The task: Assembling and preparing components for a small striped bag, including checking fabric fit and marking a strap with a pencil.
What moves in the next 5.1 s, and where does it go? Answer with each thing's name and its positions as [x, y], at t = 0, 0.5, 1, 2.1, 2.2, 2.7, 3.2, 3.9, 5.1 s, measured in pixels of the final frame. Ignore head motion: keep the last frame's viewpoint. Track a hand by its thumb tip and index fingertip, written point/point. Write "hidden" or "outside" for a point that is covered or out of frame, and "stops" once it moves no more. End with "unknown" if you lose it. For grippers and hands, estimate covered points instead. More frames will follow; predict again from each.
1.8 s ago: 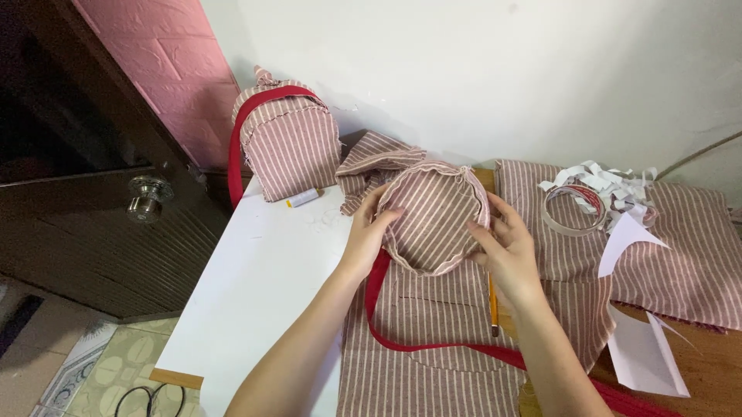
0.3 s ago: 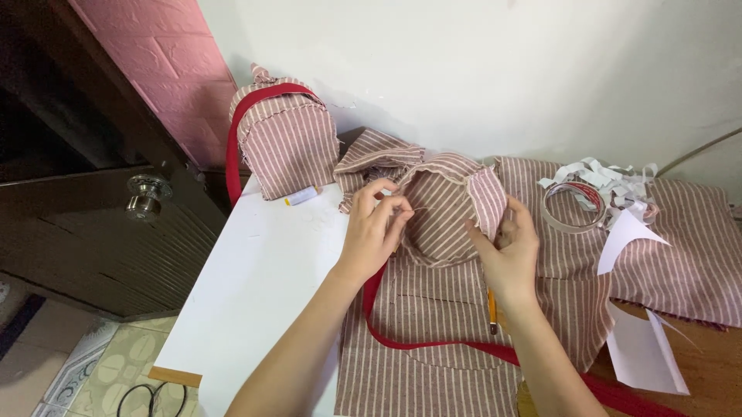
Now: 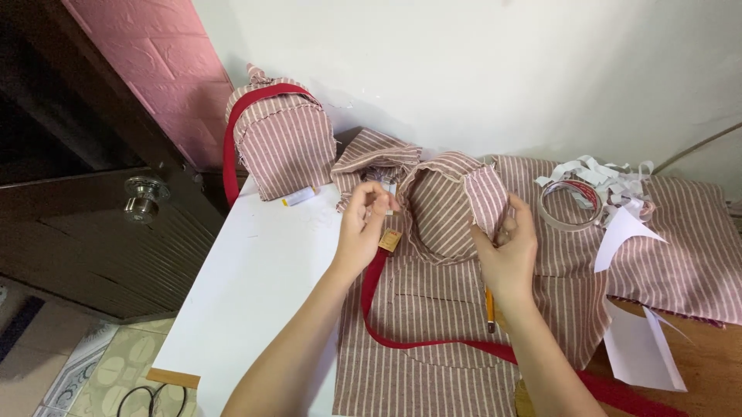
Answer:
round striped fabric bag piece: [450, 208] [461, 199] [448, 207] [444, 208] [449, 205] [445, 204] [436, 203] [451, 221] [460, 199]
left hand: [387, 196]/[391, 200] [359, 192]/[346, 172] [418, 216]/[419, 207] [416, 222]/[420, 226] [419, 226]/[423, 229] [415, 200]/[389, 181] [407, 206]/[392, 186] [405, 226]/[414, 198] [417, 222]/[402, 204]
right hand: [473, 228]/[504, 192] [482, 216]/[519, 187] [467, 220]/[503, 189] [468, 233]/[496, 190] [471, 230]/[500, 191] [469, 220]/[507, 186] [475, 226]/[506, 177] [476, 228]/[507, 193] [471, 209]/[503, 189]

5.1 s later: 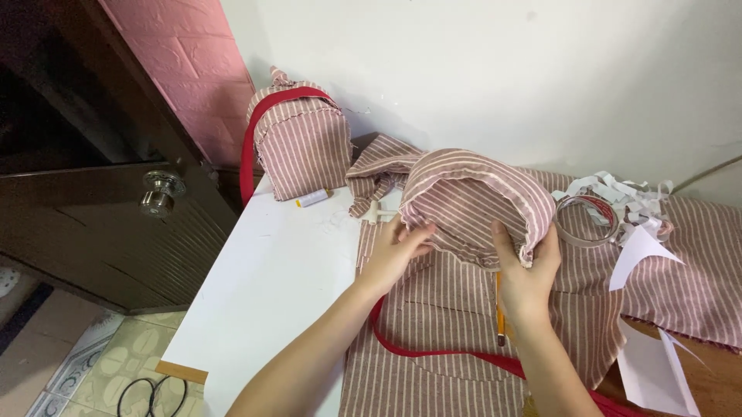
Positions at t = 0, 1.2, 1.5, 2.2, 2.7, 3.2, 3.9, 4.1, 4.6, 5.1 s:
round striped fabric bag piece: [477, 208] [465, 208] [454, 207] [449, 226] [452, 232] [455, 245] [454, 244] [456, 243] [438, 225] [479, 210]
left hand: [432, 229]/[416, 211] [429, 224]/[421, 195] [415, 212]/[405, 184] [417, 213]/[411, 183] [423, 216]/[420, 186] [434, 225]/[435, 194] [430, 224]/[431, 196] [428, 223]/[430, 195] [407, 209]/[395, 189] [402, 194]/[429, 197]
right hand: [488, 219]/[522, 200] [477, 224]/[511, 198] [494, 226]/[528, 190] [481, 233]/[510, 197] [502, 229]/[510, 211] [496, 226]/[502, 219] [507, 223]/[504, 219] [521, 222]/[515, 216] [471, 225]/[485, 213] [525, 210]/[493, 227]

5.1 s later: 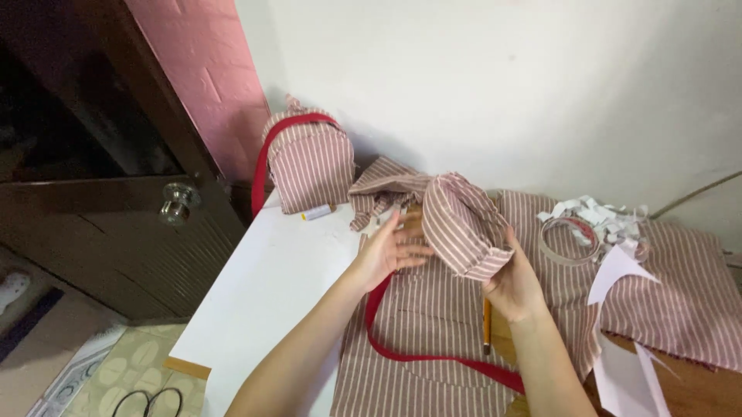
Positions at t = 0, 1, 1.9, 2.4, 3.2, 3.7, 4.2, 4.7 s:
round striped fabric bag piece: [466, 226] [378, 200] [413, 216] [412, 212] [330, 228] [413, 222] [492, 259] [472, 218]
left hand: [395, 209]/[421, 213] [354, 219]/[364, 214] [391, 222]/[369, 196] [396, 217]/[375, 198] [330, 227]/[369, 213] [376, 210]/[378, 195] [429, 228]/[420, 180] [423, 242]/[412, 216]
right hand: [507, 226]/[480, 242] [439, 256]/[448, 236] [442, 253]/[473, 218] [467, 248]/[466, 230] [429, 272]/[424, 254] [423, 276]/[453, 235] [492, 226]/[541, 191] [466, 237]/[483, 222]

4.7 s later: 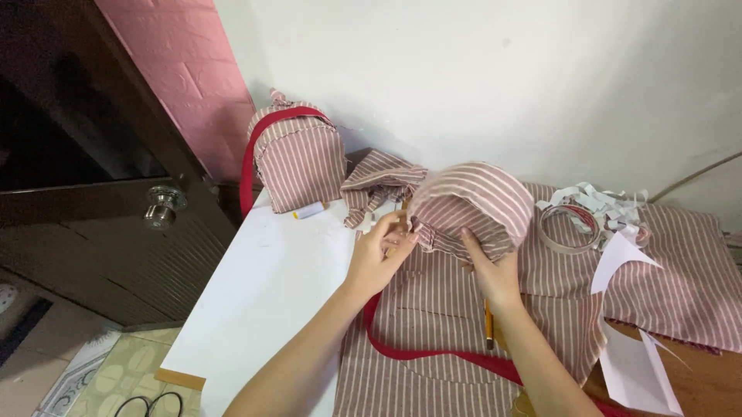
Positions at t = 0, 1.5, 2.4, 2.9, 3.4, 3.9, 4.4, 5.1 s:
round striped fabric bag piece: [471, 212] [452, 211] [434, 243] [428, 241] [400, 220] [334, 216] [406, 222] [436, 229]
left hand: [420, 239]/[408, 212] [415, 239]/[397, 203] [411, 238]/[404, 217] [404, 234]/[398, 217] [379, 219]/[377, 212] [366, 226]/[373, 216] [383, 215]/[386, 217] [391, 217]/[405, 223]
right hand: [465, 232]/[481, 216] [489, 227]/[505, 211] [476, 239]/[483, 223] [475, 237]/[476, 232] [503, 225]/[497, 220] [470, 239]/[466, 230] [481, 231]/[456, 226] [481, 228]/[467, 236]

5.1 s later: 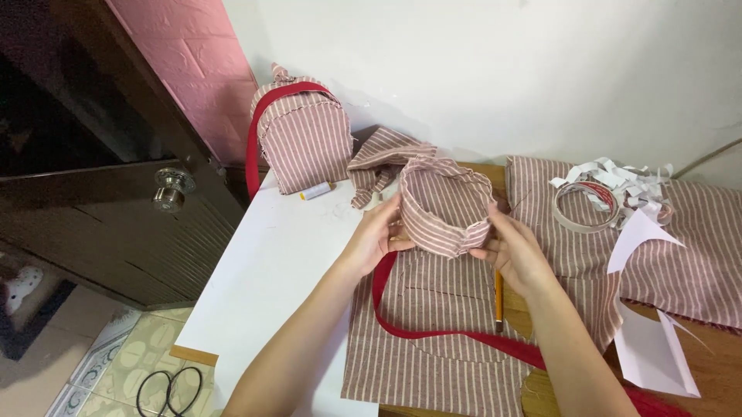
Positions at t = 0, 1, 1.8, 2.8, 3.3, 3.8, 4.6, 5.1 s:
round striped fabric bag piece: [446, 207] [303, 194] [290, 78] [330, 274] [330, 276] [332, 274] [319, 267] [316, 266]
red zipper strap with gold tag: [441, 332] [441, 332] [441, 332] [441, 332] [441, 332] [441, 332] [436, 344] [458, 312]
left hand: [399, 195]/[414, 201] [296, 140]/[301, 136] [236, 90]/[247, 101] [314, 304]/[295, 269] [344, 342]/[312, 283] [337, 329]/[308, 303] [322, 316]/[286, 311] [319, 312]/[282, 310]
right hand: [493, 206]/[478, 215] [426, 267]/[422, 231] [433, 261]/[423, 242] [426, 269]/[418, 258] [425, 281]/[414, 270] [422, 286]/[411, 274] [402, 337]/[402, 324] [426, 295]/[419, 286]

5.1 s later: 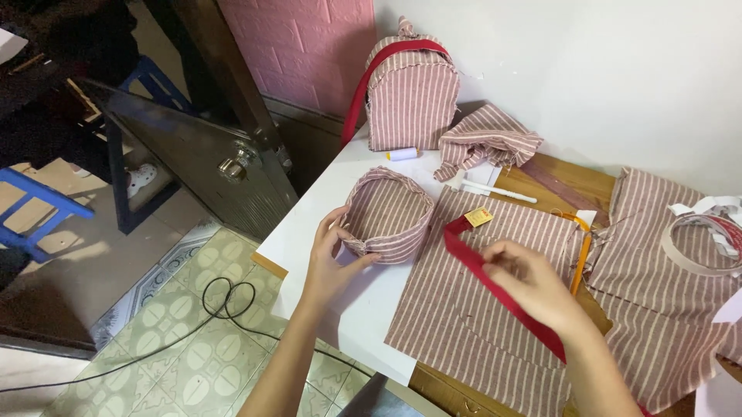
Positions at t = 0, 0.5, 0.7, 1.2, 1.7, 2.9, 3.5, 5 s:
red zipper strap with gold tag: [511, 305] [537, 305] [544, 307] [537, 296] [505, 306] [511, 311] [521, 312] [514, 311]
left hand: [380, 257]/[349, 245] [381, 254]/[358, 240] [389, 248]/[386, 233] [534, 171]/[533, 160] [513, 187]/[516, 175] [535, 213]/[541, 199] [538, 227]/[526, 248] [532, 210]/[539, 202]
right hand: [486, 276]/[480, 266] [535, 231]/[538, 220] [545, 235]/[555, 225] [511, 242]/[500, 253] [510, 239]/[503, 227] [534, 228]/[536, 222] [558, 220]/[559, 218] [536, 226]/[541, 222]

